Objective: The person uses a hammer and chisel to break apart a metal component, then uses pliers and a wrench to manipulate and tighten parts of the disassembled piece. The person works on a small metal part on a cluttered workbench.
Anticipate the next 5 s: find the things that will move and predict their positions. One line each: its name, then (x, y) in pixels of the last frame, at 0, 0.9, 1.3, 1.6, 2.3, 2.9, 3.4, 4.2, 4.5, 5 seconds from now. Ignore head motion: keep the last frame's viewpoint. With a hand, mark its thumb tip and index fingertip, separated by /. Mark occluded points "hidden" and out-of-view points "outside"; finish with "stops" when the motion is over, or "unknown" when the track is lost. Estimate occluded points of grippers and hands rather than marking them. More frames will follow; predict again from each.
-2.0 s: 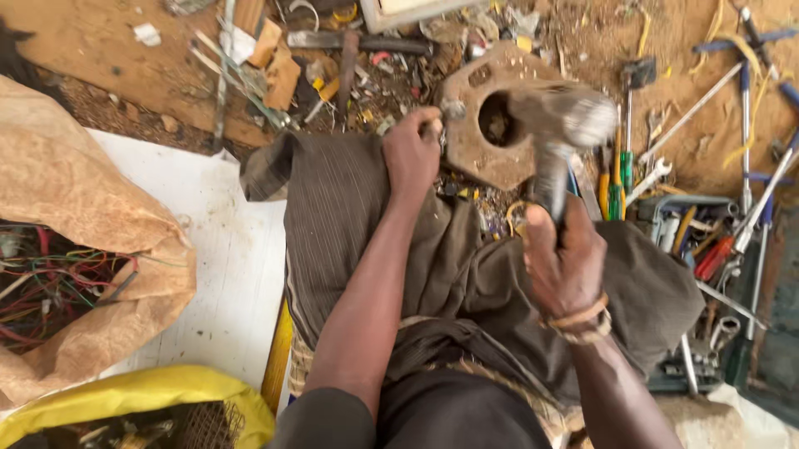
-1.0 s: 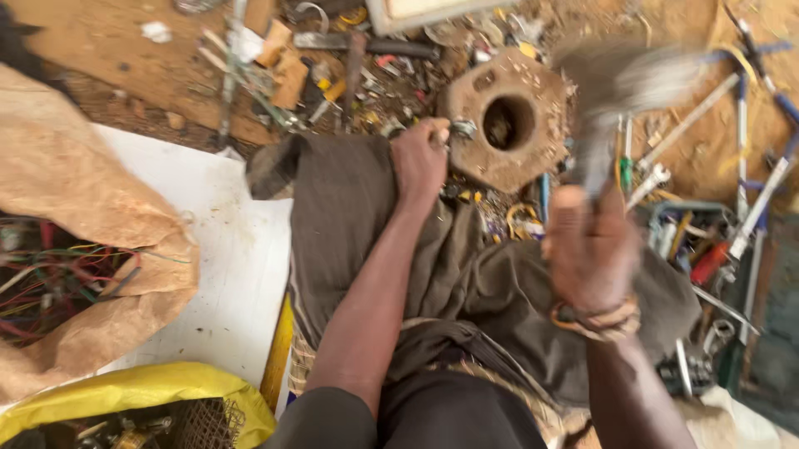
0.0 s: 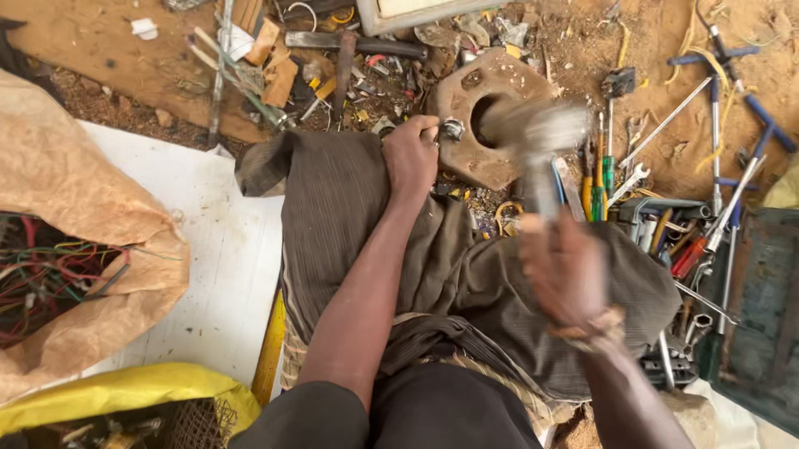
steel hammer: (539, 175) (489, 181) (620, 180) (513, 231) (498, 217) (492, 211) (490, 216) (497, 215) (502, 212) (528, 222)
small gray metal part: (448, 130) (434, 133) (423, 128) hidden hidden (420, 160) (454, 162) (451, 155) (454, 184) (475, 241)
left hand: (435, 131)/(437, 118) (430, 134)/(435, 118) (423, 128)/(426, 116) (427, 179)/(422, 171) (414, 170)/(407, 175) (426, 168)/(421, 162) (452, 166)/(462, 151) (451, 171)/(451, 147) (449, 186)/(458, 167) (464, 251)/(466, 222)
right hand: (534, 227)/(545, 234) (477, 194)/(493, 197) (600, 230)/(573, 239) (512, 234)/(498, 250) (489, 214)/(477, 231) (494, 209)/(478, 222) (502, 215)/(496, 207) (516, 212)/(510, 205) (519, 208)/(515, 203) (468, 264)/(495, 238)

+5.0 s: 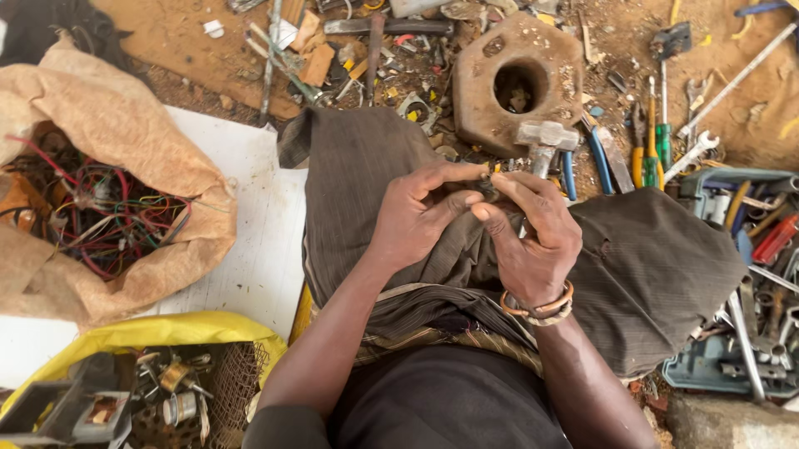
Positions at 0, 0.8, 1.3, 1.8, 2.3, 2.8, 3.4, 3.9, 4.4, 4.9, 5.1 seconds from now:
steel hammer: (541, 162) (541, 162) (541, 162) (535, 173) (531, 183) (531, 173) (502, 134) (508, 116) (522, 139) (528, 175) (528, 175)
small gray metal part: (486, 186) (488, 173) (498, 142) (479, 104) (478, 101) (467, 102) (469, 101) (475, 98) (475, 88) (536, 149) (540, 159)
left hand: (476, 197)/(479, 170) (502, 188)/(508, 175) (497, 155)/(484, 142) (466, 108)/(471, 103) (466, 105)/(466, 101) (464, 104)/(464, 93) (468, 106)/(467, 102) (469, 105)/(466, 98) (467, 100)/(468, 90) (506, 150)/(517, 139) (519, 177)/(527, 150)
right hand: (478, 208)/(503, 177) (502, 189)/(514, 179) (507, 136)/(516, 124) (527, 166)/(551, 152) (518, 189)/(506, 195) (518, 193)/(518, 194) (505, 175)/(529, 147) (504, 154)/(532, 132) (518, 175)/(518, 169) (555, 167)/(560, 148) (551, 169)/(562, 148)

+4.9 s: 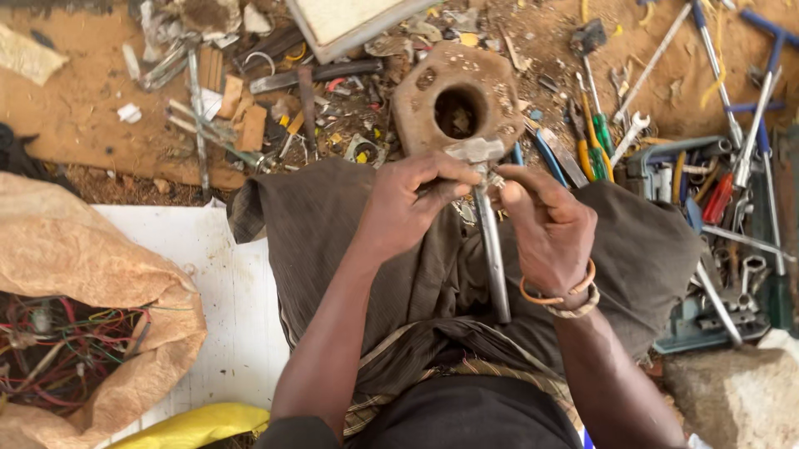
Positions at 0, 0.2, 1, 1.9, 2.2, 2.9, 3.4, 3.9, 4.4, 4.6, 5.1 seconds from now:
small gray metal part: (492, 181) (500, 197) (532, 231) (528, 243) (525, 242) (515, 238) (511, 240) (512, 237) hidden hidden hidden
left hand: (464, 188)/(472, 176) (484, 219)/(485, 191) (519, 255)/(520, 234) (510, 243)/(514, 240) (507, 240)/(509, 238) (507, 252)/(514, 223) (512, 264)/(514, 222) (510, 260)/(510, 229) (162, 389)/(160, 362) outside outside
right hand: (514, 195)/(514, 173) (512, 205)/(518, 183) (539, 245)/(548, 224) (540, 255)/(536, 231) (531, 256)/(532, 232) (529, 250)/(518, 231) (526, 249)/(523, 230) (529, 229)/(521, 225) (527, 219)/(512, 222) (530, 201)/(514, 200) (522, 209)/(511, 216)

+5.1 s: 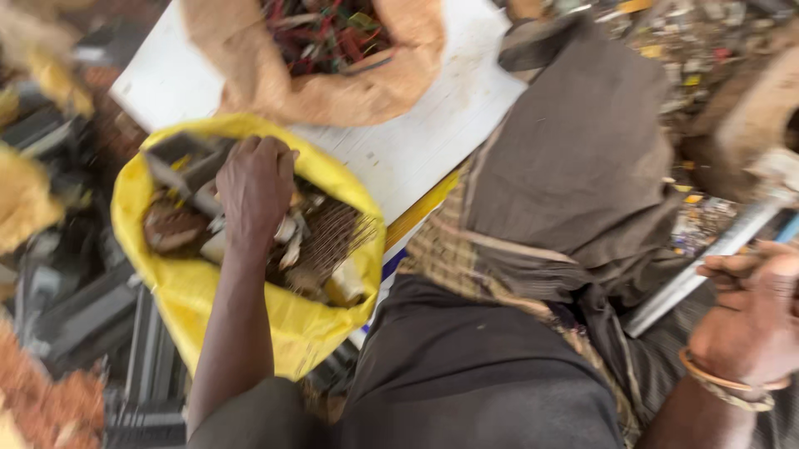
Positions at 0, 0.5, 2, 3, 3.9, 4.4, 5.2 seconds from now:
steel hammer: (718, 249) (718, 249) (718, 249) (718, 249) (798, 169) outside (680, 321)
metal component with orange piece: hidden hidden outside outside (732, 104) (728, 108) (698, 77)
left hand: (295, 151)/(284, 156) (492, 300)/(484, 283) outside outside (721, 95)/(725, 82) (712, 99)/(724, 89) (698, 43)/(711, 49)
right hand: (781, 271)/(752, 267) (671, 277)/(679, 271) (787, 223)/outside outside (746, 204)/outside (762, 229)/outside (778, 103)/outside

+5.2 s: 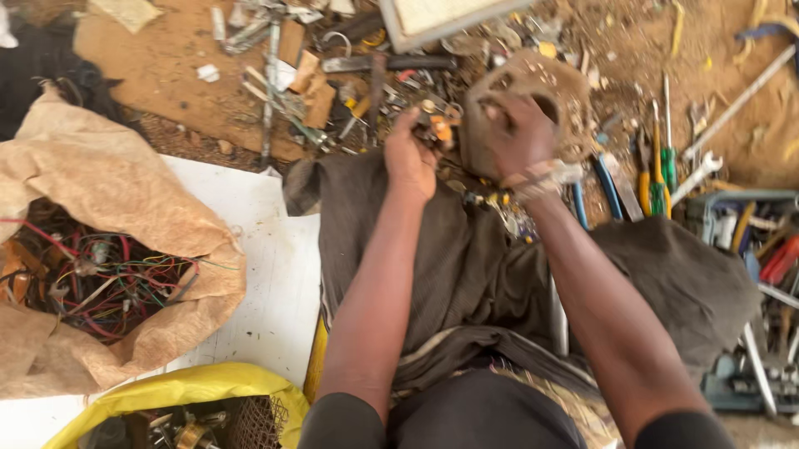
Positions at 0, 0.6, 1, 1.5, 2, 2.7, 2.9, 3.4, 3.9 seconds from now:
steel hammer: (558, 293) (558, 293) (558, 293) (558, 293) (558, 293) (558, 293) (558, 293) (558, 293) (559, 225)
metal component with orange piece: (433, 126) (460, 118) (526, 160) (532, 167) (521, 172) (527, 170) (539, 171) (505, 148) (463, 120)
left hand: (414, 108)/(426, 104) (438, 107)/(450, 98) (493, 163)/(508, 149) (517, 170)/(523, 159) (513, 158)/(510, 149) (506, 161)/(526, 157) (522, 181)/(534, 154) (507, 162)/(508, 148) (460, 127)/(443, 110)
right hand: (489, 119)/(489, 92) (382, 337)/(384, 290) (535, 186)/(558, 141) (519, 186)/(552, 158) (510, 182)/(534, 167) (540, 179)/(556, 156) (554, 184)/(567, 160) (519, 187)/(523, 173) (541, 224)/(529, 227)

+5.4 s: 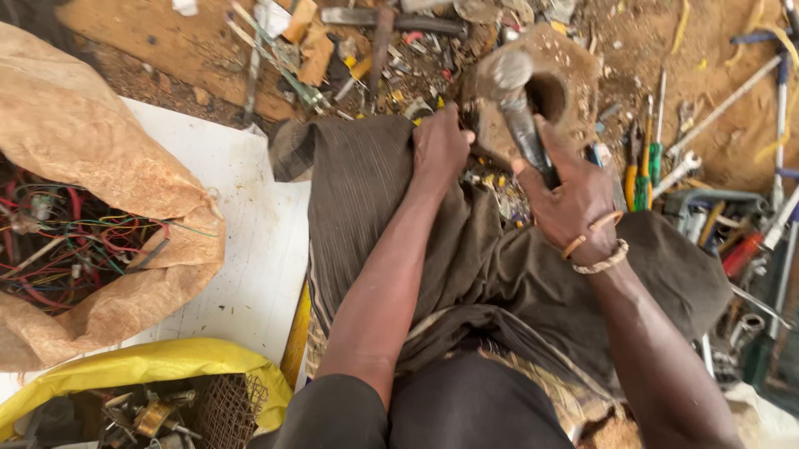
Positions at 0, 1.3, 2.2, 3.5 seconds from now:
steel hammer: (523, 125) (553, 180) (553, 297) (553, 297)
metal component with orange piece: (464, 118) (473, 99) (534, 155) (514, 186)
left hand: (469, 132)/(453, 123) (469, 115)/(458, 97) (531, 144)/(523, 151) (517, 147)/(521, 169)
right hand: (519, 167)/(545, 122) (546, 201)/(539, 187) (545, 162)/(548, 150) (554, 175)/(534, 170)

